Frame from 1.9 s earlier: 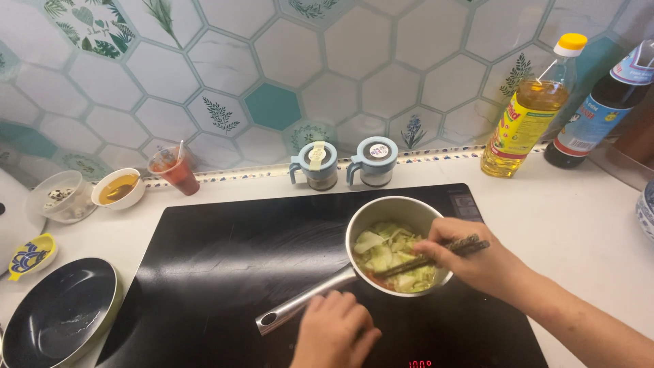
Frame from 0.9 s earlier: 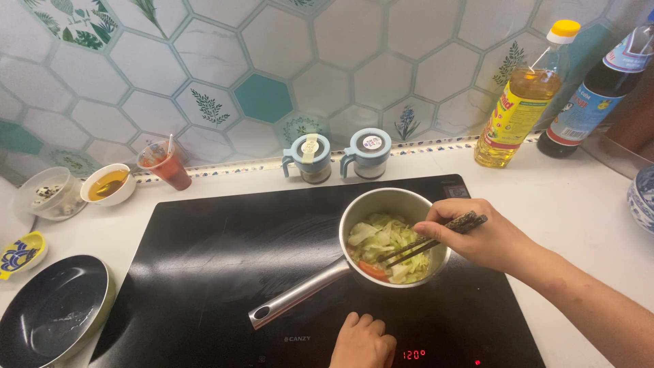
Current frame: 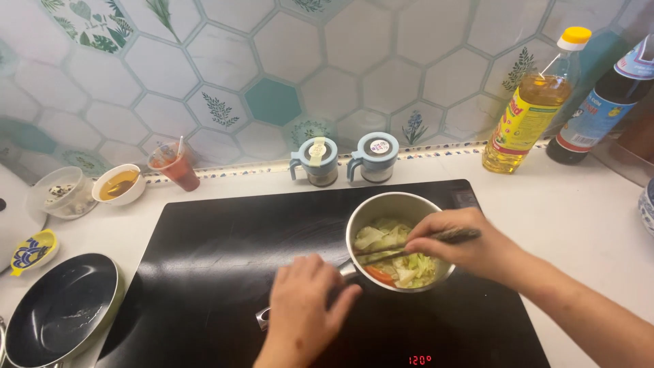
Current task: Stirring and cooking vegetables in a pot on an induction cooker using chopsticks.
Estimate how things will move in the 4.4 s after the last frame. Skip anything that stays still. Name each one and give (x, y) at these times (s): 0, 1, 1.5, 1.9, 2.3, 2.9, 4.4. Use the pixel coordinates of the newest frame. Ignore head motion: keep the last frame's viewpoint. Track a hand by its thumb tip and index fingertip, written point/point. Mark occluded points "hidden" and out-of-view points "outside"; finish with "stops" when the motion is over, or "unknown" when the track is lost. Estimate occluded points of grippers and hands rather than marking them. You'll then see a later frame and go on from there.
pair of dark wooden chopsticks: (421, 246) (417, 237) (430, 236) (432, 220) (426, 242) (433, 223) (430, 216)
left hand: (355, 291)/(337, 286) (345, 292)/(318, 293) stops
right hand: (414, 248)/(411, 244) (413, 239)/(412, 235) (421, 228)/(420, 234) (426, 217)/(425, 219) (415, 230)/(418, 239) (428, 225)/(429, 225) (419, 218)/(419, 218)

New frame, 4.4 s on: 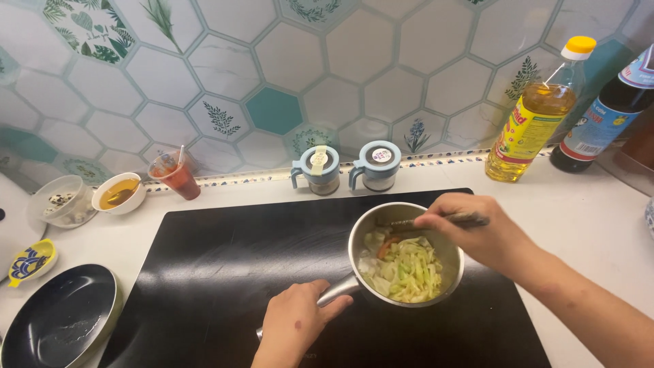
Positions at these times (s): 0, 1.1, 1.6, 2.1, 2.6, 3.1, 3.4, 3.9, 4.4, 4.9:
pair of dark wooden chopsticks: (435, 222) (435, 254) (437, 234) (426, 246) (437, 224) (445, 246) (438, 228) (429, 237) (449, 220) (426, 256)
right hand: (425, 223)/(423, 223) (414, 239)/(423, 259) (424, 231)/(428, 234) (418, 230)/(417, 241) (430, 216)/(430, 222) (436, 228)/(437, 244) (429, 225)/(431, 231) (418, 222)/(418, 236) (430, 215)/(441, 220) (414, 256)/(424, 258)

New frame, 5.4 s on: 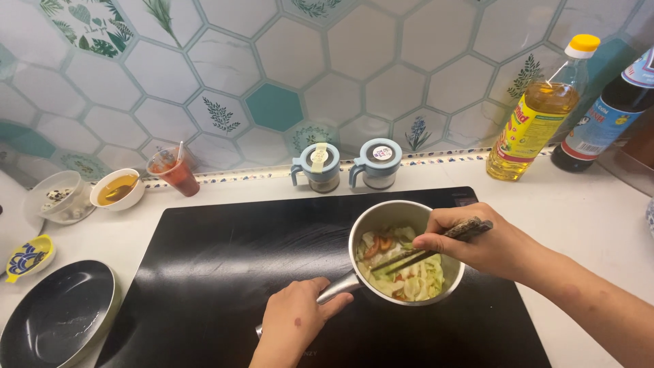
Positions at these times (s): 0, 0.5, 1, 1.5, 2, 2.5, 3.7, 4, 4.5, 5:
pair of dark wooden chopsticks: (432, 247) (445, 219) (442, 254) (451, 227) (443, 233) (455, 213) (450, 213) (432, 240) (457, 216) (436, 261)
right hand: (413, 243)/(429, 244) (420, 231)/(433, 223) (418, 245)/(428, 253) (428, 229)/(452, 227) (433, 214)/(434, 228) (434, 202)/(441, 212) (435, 205)/(433, 211) (428, 230)/(434, 236) (451, 215)/(452, 215) (425, 257)/(430, 259)

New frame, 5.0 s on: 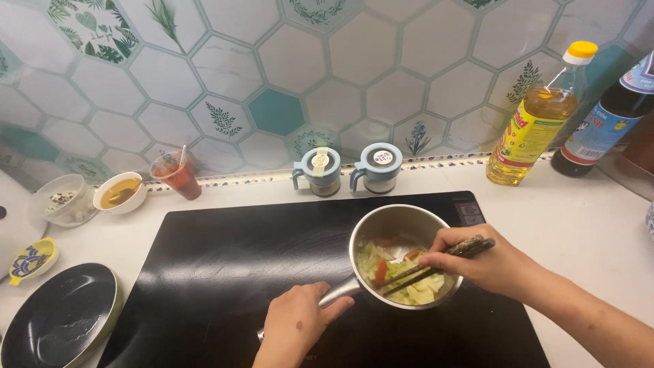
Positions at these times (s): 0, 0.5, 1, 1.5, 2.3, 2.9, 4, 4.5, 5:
pair of dark wooden chopsticks: (437, 265) (438, 241) (447, 229) (436, 235) (427, 245) (422, 246) (444, 257) (458, 240) (452, 220)
right hand: (426, 261)/(431, 262) (426, 237)/(433, 242) (432, 225)/(434, 229) (414, 233)/(426, 235) (412, 235)/(423, 247) (405, 257)/(410, 249) (427, 251)/(431, 257) (428, 241)/(448, 241) (437, 209)/(442, 218)

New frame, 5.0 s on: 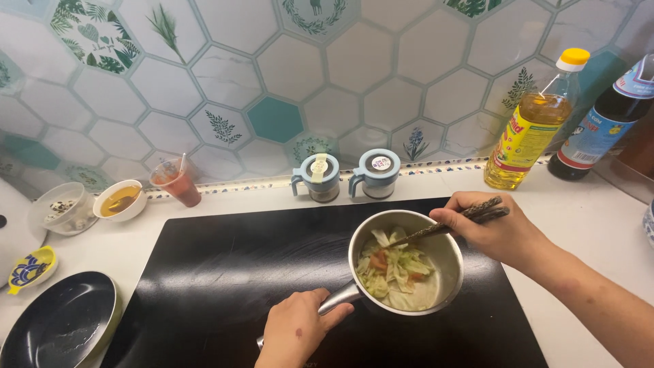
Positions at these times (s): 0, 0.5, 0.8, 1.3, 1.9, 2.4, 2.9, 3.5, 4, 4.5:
pair of dark wooden chopsticks: (450, 224) (444, 257) (447, 234) (436, 244) (441, 236) (426, 259) (427, 256) (450, 230) (435, 262) (439, 248)
right hand: (435, 213)/(440, 222) (429, 240)/(437, 256) (443, 227)/(442, 233) (427, 228)/(430, 243) (426, 238)/(425, 239) (421, 254)/(422, 258) (421, 251)/(420, 256) (433, 236)/(446, 231) (426, 259)/(435, 262) (423, 244)/(435, 245)

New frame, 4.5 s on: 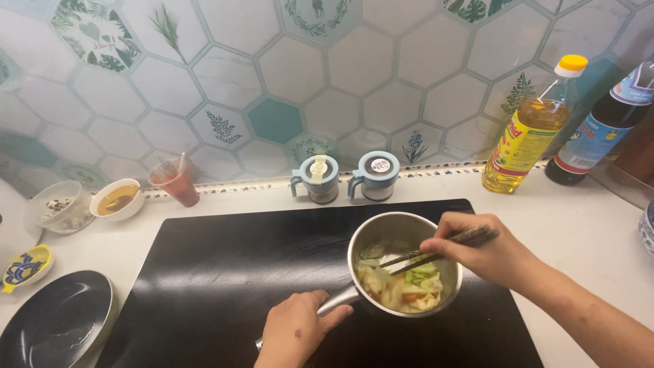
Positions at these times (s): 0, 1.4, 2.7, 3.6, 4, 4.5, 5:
pair of dark wooden chopsticks: (439, 250) (450, 238) (438, 242) (433, 252) (442, 234) (433, 262) (410, 255)
right hand: (424, 246)/(436, 247) (430, 241)/(444, 237) (428, 231)/(434, 239) (424, 246)/(429, 250) (434, 235)/(438, 236) (420, 243)/(430, 255) (400, 247)/(405, 250)

